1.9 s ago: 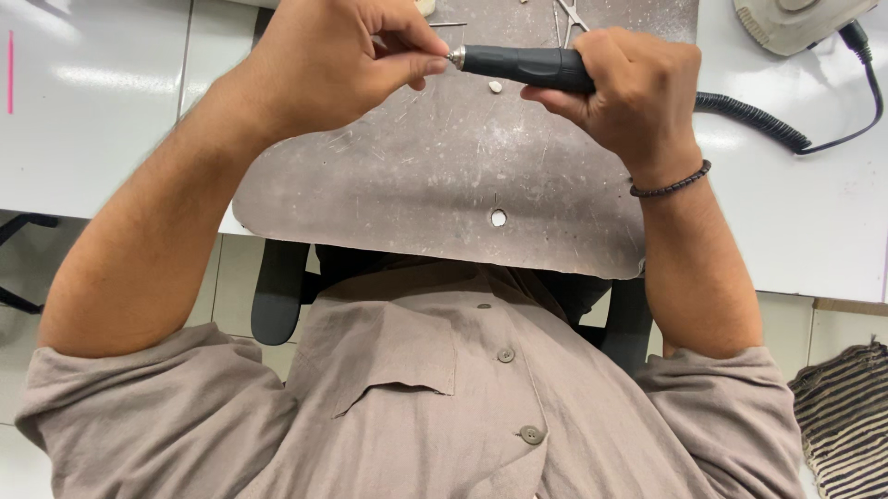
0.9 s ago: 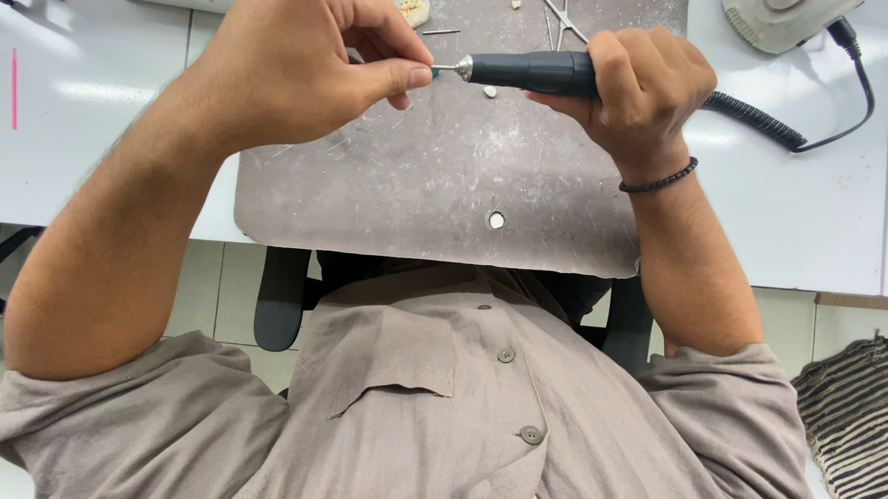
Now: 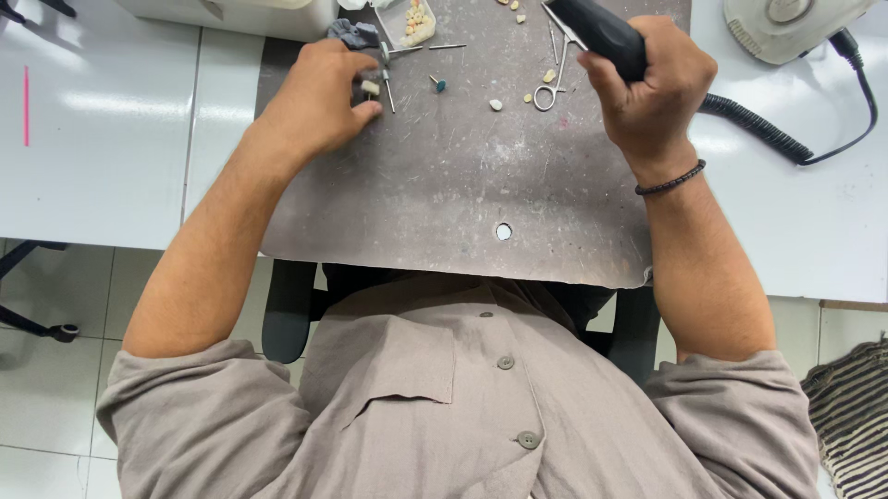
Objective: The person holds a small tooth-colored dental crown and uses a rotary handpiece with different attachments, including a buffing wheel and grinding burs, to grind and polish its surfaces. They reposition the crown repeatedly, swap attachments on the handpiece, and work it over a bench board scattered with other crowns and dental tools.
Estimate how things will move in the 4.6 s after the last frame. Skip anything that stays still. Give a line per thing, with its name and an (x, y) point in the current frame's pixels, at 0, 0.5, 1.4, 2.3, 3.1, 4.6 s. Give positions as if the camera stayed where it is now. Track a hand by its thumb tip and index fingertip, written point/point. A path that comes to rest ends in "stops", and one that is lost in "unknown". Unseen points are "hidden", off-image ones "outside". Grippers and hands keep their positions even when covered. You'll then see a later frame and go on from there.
black rotary handpiece: (605, 36) (574, 55) (584, 44) (590, 60) (601, 64) (566, 170)
white buffing wheel: (369, 89) hidden hidden hidden hidden (527, 165)
small white dental crown: (495, 105) (495, 105) (495, 105) (495, 105) (495, 105) (513, 131)
left hand: (378, 104)/(378, 69) outside outside unknown
right hand: (579, 62)/(616, 49) (551, 83)/(581, 70) (566, 72)/(583, 76) (615, 27)/(580, 84) (560, 68)/(577, 71) (522, 169)/(527, 145)

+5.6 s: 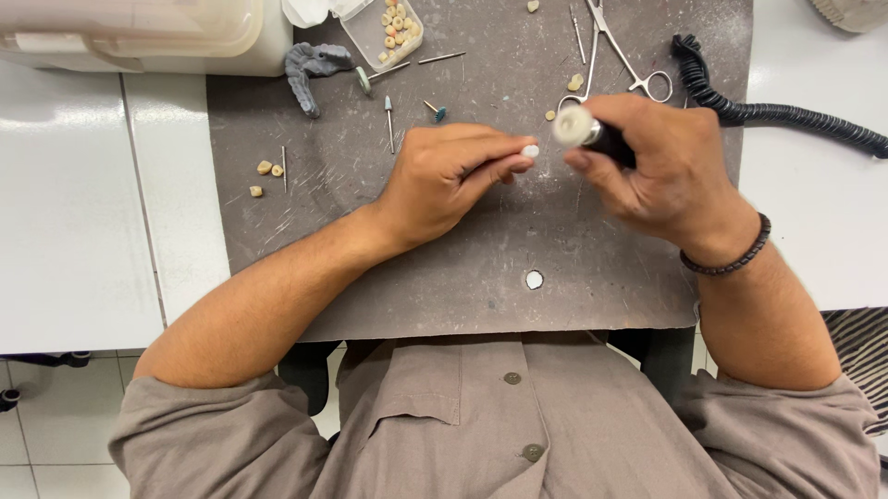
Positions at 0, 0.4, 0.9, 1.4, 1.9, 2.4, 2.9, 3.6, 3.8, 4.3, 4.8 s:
black rotary handpiece: (613, 143) (611, 161) (613, 162) (601, 165) (604, 187) (609, 181) (604, 175) (611, 185) (608, 190) (595, 188) (599, 189)
white buffing wheel: (572, 126) (571, 166) (570, 168) (560, 172) (575, 202) (578, 190) (566, 180) (582, 198) (579, 204) (564, 202) (569, 200)
small white dental crown: (530, 150) (540, 166) (545, 175) (543, 174) (541, 157) (542, 158) (547, 175) (544, 153) (545, 155) (540, 150) (531, 137)
left hand: (524, 167)/(534, 144) (531, 185)/(535, 160) (532, 196)/(541, 168) (531, 193)/(541, 165) (534, 174)/(538, 153) (530, 180)/(539, 152) (532, 197)/(544, 166) (530, 170)/(547, 141) (534, 169)/(549, 141) (534, 164)/(544, 146) (525, 152)/(537, 126)
right hand: (559, 153)/(577, 119) (545, 188)/(605, 161) (538, 213)/(627, 165) (534, 215)/(624, 168) (551, 164)/(550, 141) (537, 196)/(593, 172) (534, 199)/(628, 178) (548, 164)/(556, 141) (548, 164)/(558, 144) (542, 162)/(554, 149) (545, 168)/(546, 138)

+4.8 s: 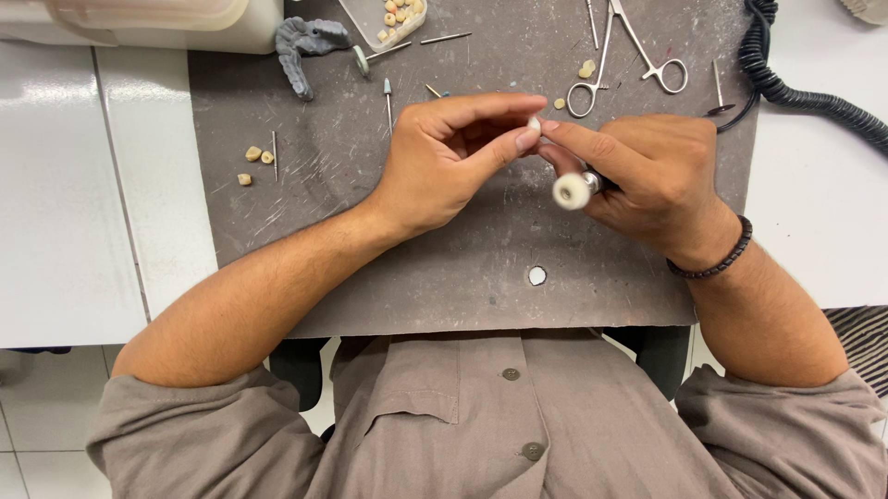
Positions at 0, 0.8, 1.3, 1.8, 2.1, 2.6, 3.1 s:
black rotary handpiece: (602, 180) (607, 161) (598, 166) (615, 148) (620, 171) (606, 161) (605, 150)
white buffing wheel: (570, 191) (572, 165) (560, 170) (575, 147) (587, 185) (568, 165) (566, 150)
small white dental crown: (534, 125) (547, 155) (545, 163) (548, 158) (544, 147) (544, 162) (545, 168)
left hand: (526, 140)/(540, 113) (537, 169)/(549, 143) (535, 177)/(547, 149) (536, 170)/(547, 146) (534, 159)/(547, 136) (531, 173)/(544, 138) (533, 175)/(548, 141)
right hand: (546, 157)/(549, 126) (535, 196)/(620, 168) (533, 195)/(607, 167) (544, 185)/(625, 155) (553, 159)/(575, 137) (534, 202)/(600, 162) (535, 202)/(606, 149)

